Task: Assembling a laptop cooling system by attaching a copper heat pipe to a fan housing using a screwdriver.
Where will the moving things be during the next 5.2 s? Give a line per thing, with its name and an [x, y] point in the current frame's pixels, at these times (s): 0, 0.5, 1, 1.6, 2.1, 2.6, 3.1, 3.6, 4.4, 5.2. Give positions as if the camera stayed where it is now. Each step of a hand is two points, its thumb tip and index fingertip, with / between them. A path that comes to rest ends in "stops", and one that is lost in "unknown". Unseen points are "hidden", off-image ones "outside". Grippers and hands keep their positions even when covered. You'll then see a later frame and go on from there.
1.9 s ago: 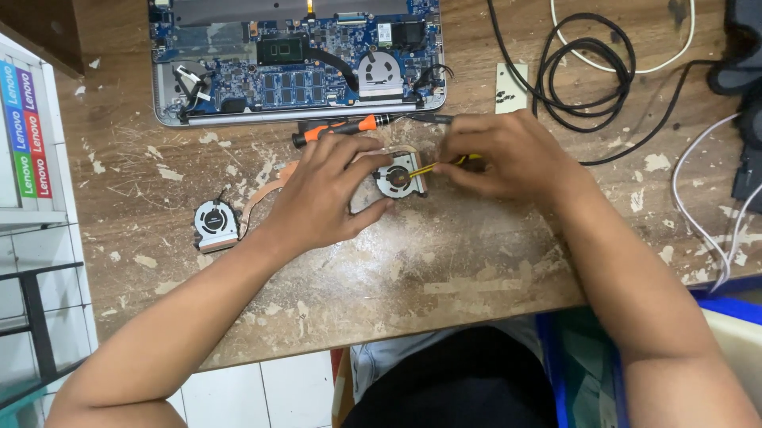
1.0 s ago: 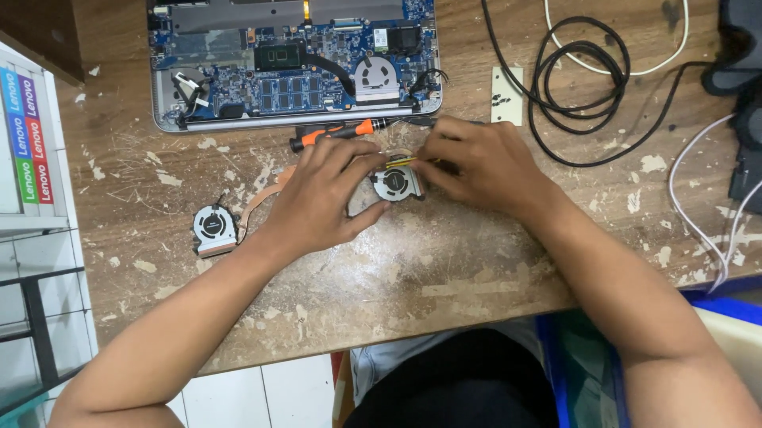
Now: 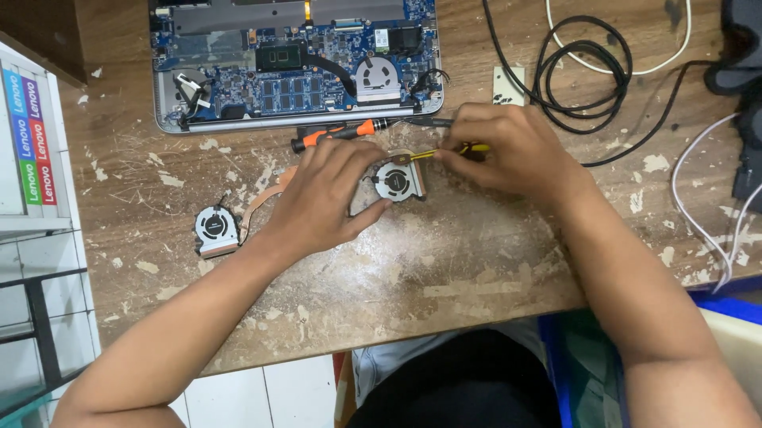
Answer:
small yellow-handled brush: [438, 152] [449, 180] [449, 178] [421, 182] [421, 187] [420, 169] [415, 176] [424, 186] [437, 176] [416, 164]
right hand: [440, 155]/[449, 157] [449, 186]/[451, 188] [450, 184]/[453, 182] [420, 187]/[431, 188] [417, 195]/[428, 195] [422, 175]/[433, 175] [412, 181]/[426, 179] [428, 188]/[431, 184] [439, 183]/[444, 183] [421, 167]/[430, 169]

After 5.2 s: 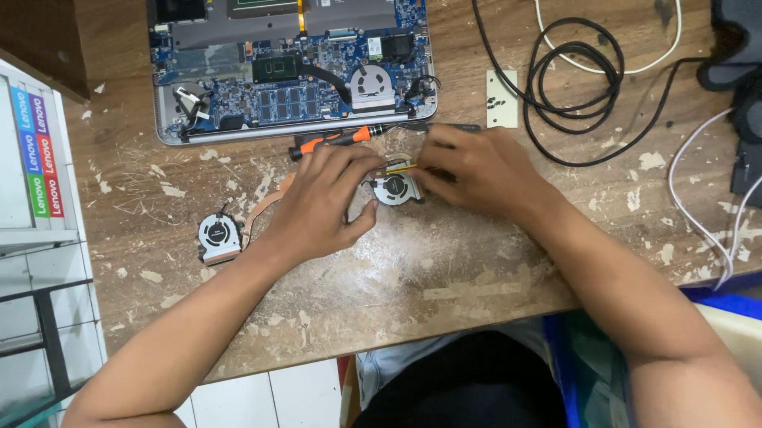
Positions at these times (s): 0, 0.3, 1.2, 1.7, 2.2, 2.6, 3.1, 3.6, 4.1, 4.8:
small yellow-handled brush: [412, 168] [435, 159] [436, 182] [410, 173] [436, 161] [441, 180] [440, 154] [441, 159] [449, 174] [452, 191]
left hand: [373, 201]/[385, 162] [360, 192]/[382, 161] [351, 195]/[380, 161] [352, 197]/[380, 161] [354, 194]/[382, 165] [355, 193]/[382, 167] [356, 192]/[383, 168] [379, 205]/[383, 168] stops
right hand: [417, 170]/[426, 173] [439, 168]/[448, 166] [433, 187]/[445, 184] [409, 177]/[421, 177] [441, 165]/[448, 162] [446, 188]/[451, 185] [443, 159]/[453, 158] [448, 168]/[455, 168] [454, 189]/[461, 188] [454, 197]/[453, 195]

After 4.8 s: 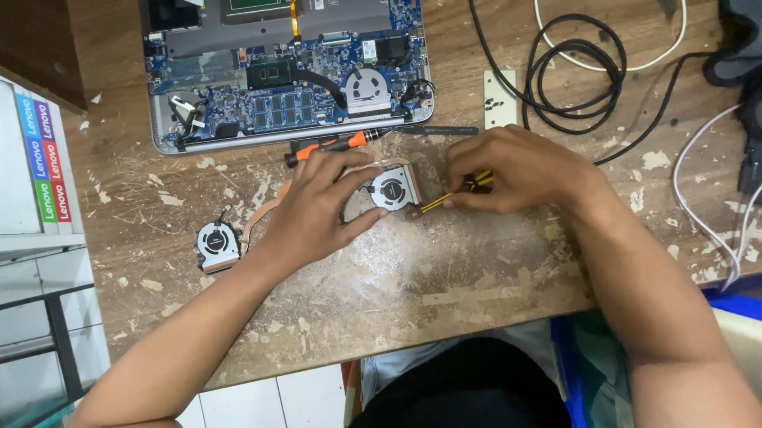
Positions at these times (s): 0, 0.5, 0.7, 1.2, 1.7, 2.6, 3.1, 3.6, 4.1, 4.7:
small yellow-handled brush: [450, 196] [438, 160] [434, 164] [442, 186] [442, 186] [418, 197] [410, 191] [429, 189] [437, 179] [433, 157]
right hand: [453, 202]/[451, 201] [438, 167]/[449, 162] [436, 169]/[446, 167] [447, 194]/[454, 194] [445, 196]/[450, 193] [421, 199]/[421, 202] [412, 194]/[410, 195] [432, 195]/[432, 196] [442, 187]/[442, 185] [439, 163]/[446, 161]

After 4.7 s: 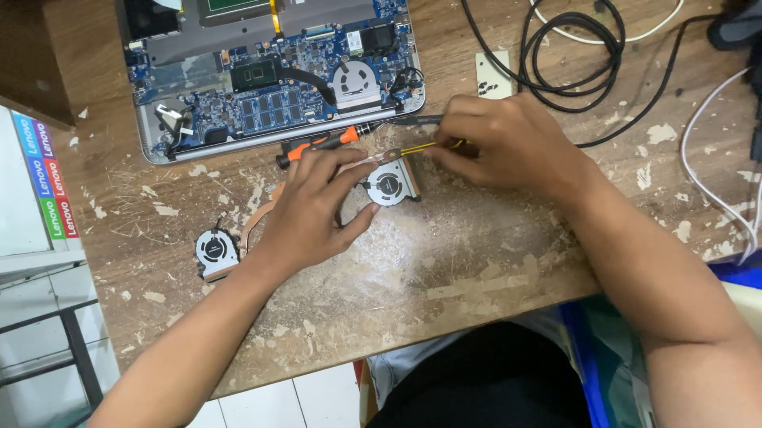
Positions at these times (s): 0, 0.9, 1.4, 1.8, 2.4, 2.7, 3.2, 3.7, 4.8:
small yellow-handled brush: [429, 146] [441, 165] [428, 170] [405, 176] [417, 170] [429, 166] [444, 163] [437, 168] [440, 162]
silver cooling fan with copper heat pipe: [388, 184] [394, 205] stops
left hand: [371, 203]/[374, 168] [387, 226]/[383, 186] [390, 230]/[377, 159] [391, 230]/[379, 163] [388, 229]/[378, 169] [389, 229]/[377, 175] stops
right hand: [435, 152]/[443, 149] [449, 166]/[457, 166] [429, 175]/[441, 174] [402, 178]/[414, 182] [414, 174]/[425, 173] [436, 172]/[448, 172] [453, 169]/[462, 172] [444, 170]/[450, 170] [445, 165]/[456, 157]

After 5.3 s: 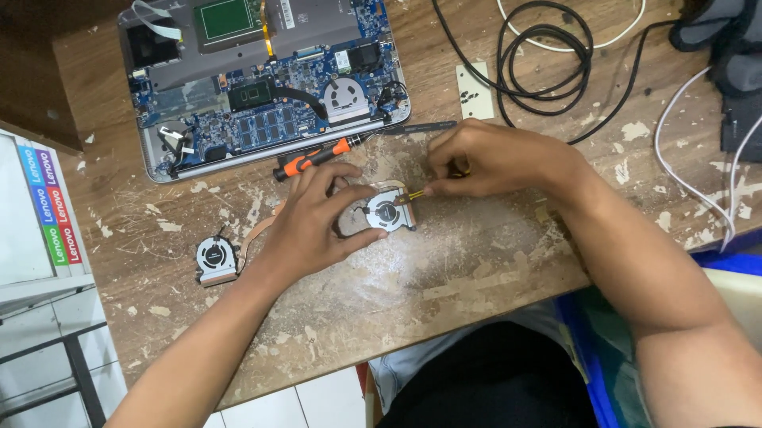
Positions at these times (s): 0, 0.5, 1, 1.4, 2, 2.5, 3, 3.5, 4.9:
small yellow-handled brush: [433, 189] [436, 213] [423, 183] [420, 182] [412, 184] [409, 186] [405, 194] [421, 186] [429, 185]
right hand: [437, 193]/[452, 195] [438, 211]/[458, 214] [421, 188]/[431, 187] [421, 190]/[433, 188] [411, 192]/[414, 187] [414, 193]/[416, 193] [411, 199]/[415, 198] [437, 188]/[436, 192] [435, 190]/[436, 189]

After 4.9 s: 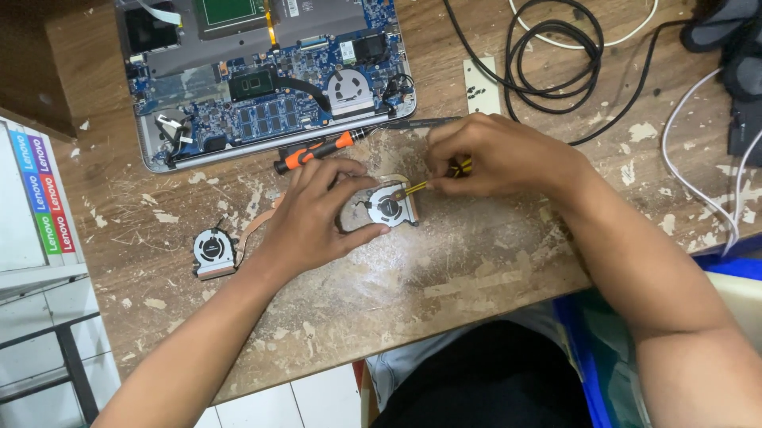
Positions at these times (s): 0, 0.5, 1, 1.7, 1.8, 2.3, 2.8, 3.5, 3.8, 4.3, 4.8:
small yellow-handled brush: [433, 181] [433, 214] [427, 184] [421, 202] [422, 202] [419, 175] [424, 164] [421, 159] [425, 172] [417, 187] [416, 174]
silver cooling fan with copper heat pipe: [389, 206] [390, 206] [391, 207] [391, 206] [390, 205] [392, 194] [392, 188] stops
left hand: [382, 226]/[377, 184] [383, 225]/[376, 185] [374, 225]/[376, 189] [374, 224]/[375, 190] [374, 224]/[375, 190] [376, 214]/[372, 185] [371, 203]/[367, 175] [361, 197]/[364, 174] [362, 201]/[364, 176] stops
right hand: [439, 186]/[440, 185] [440, 219]/[445, 217] [434, 189]/[435, 189] [428, 211]/[435, 211] [429, 210]/[434, 210] [425, 183]/[431, 180] [420, 173]/[429, 171] [419, 163]/[428, 160] [424, 176]/[431, 174] [417, 193]/[426, 191] [412, 179]/[424, 177]

